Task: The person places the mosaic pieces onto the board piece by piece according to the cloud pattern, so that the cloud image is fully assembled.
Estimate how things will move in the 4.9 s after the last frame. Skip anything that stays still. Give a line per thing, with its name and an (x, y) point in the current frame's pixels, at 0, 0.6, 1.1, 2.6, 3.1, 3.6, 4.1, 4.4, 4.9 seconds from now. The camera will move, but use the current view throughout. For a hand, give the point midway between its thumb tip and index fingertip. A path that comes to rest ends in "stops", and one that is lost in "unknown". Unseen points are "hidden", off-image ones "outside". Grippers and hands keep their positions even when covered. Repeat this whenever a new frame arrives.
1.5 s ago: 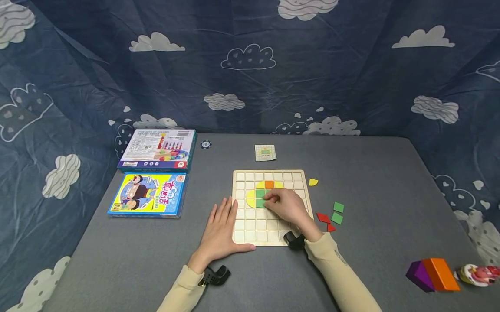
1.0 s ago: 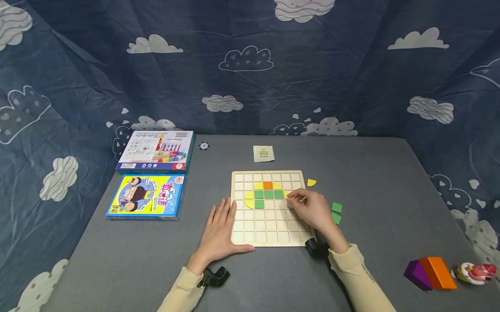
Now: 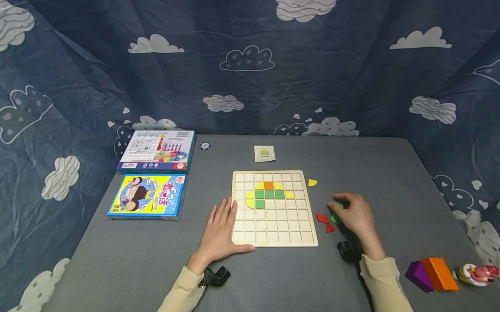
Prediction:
green square tile: (338, 206) (338, 206) (338, 208) (299, 199) (276, 203) (270, 203) stops
right hand: (339, 200) (341, 204) (343, 208) (306, 201) (286, 201) (279, 201) stops

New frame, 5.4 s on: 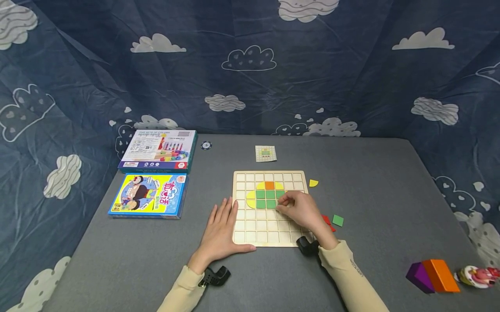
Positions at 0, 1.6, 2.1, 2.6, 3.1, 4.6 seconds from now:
green square tile: (337, 220) (337, 218) (338, 219) (339, 220) (337, 215) (283, 204)
right hand: (285, 205) (343, 215) (344, 220) (344, 219) (344, 214) (292, 202)

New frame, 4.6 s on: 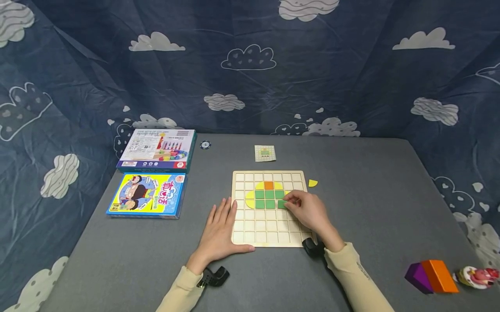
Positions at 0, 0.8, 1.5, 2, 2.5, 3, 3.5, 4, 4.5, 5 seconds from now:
yellow quarter-circle tile: (312, 183) (312, 183) (312, 183) (312, 183) (312, 183) (312, 183) (313, 182) (315, 185) (311, 190) (296, 199)
right hand: (291, 202) (288, 200) (288, 201) (295, 199) (315, 184) (320, 180) (317, 182) (320, 184) (317, 189) (306, 199)

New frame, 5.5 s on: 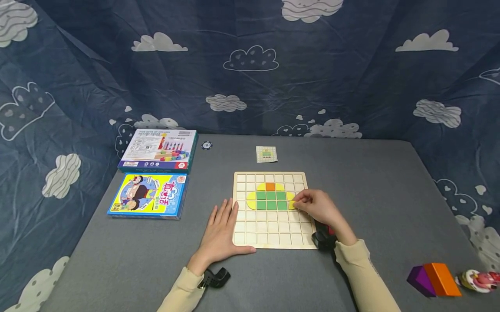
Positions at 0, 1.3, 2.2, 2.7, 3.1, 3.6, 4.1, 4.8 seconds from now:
red triangle tile: (321, 219) (321, 219) (321, 219) (321, 219) (321, 218) (321, 216) (322, 213) (316, 208)
right hand: (301, 203) (300, 202) (316, 198) (329, 208) (327, 218) (327, 216) (327, 213) (323, 208)

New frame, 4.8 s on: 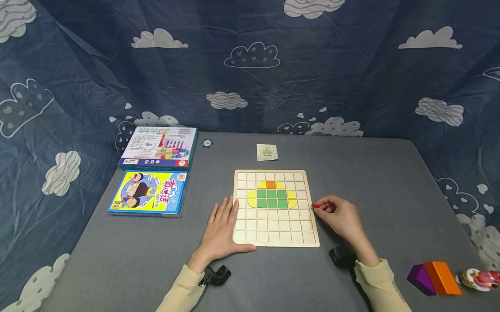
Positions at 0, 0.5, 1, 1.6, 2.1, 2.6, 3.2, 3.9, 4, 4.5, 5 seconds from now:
red triangle tile: (316, 206) (287, 207) (268, 211) (262, 214) stops
right hand: (323, 207) (294, 209) (276, 211) (270, 214) (270, 213) (270, 212) (270, 213) (292, 212) (301, 211) (333, 212) (337, 217)

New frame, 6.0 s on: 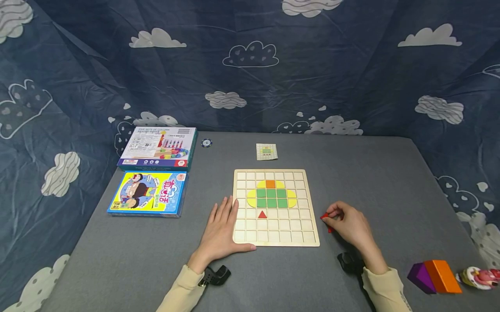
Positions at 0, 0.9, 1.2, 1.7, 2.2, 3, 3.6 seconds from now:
red triangle tile: (326, 216) (311, 210) (292, 211) (273, 215) stops
right hand: (332, 215) (316, 211) (298, 212) (281, 214) stops

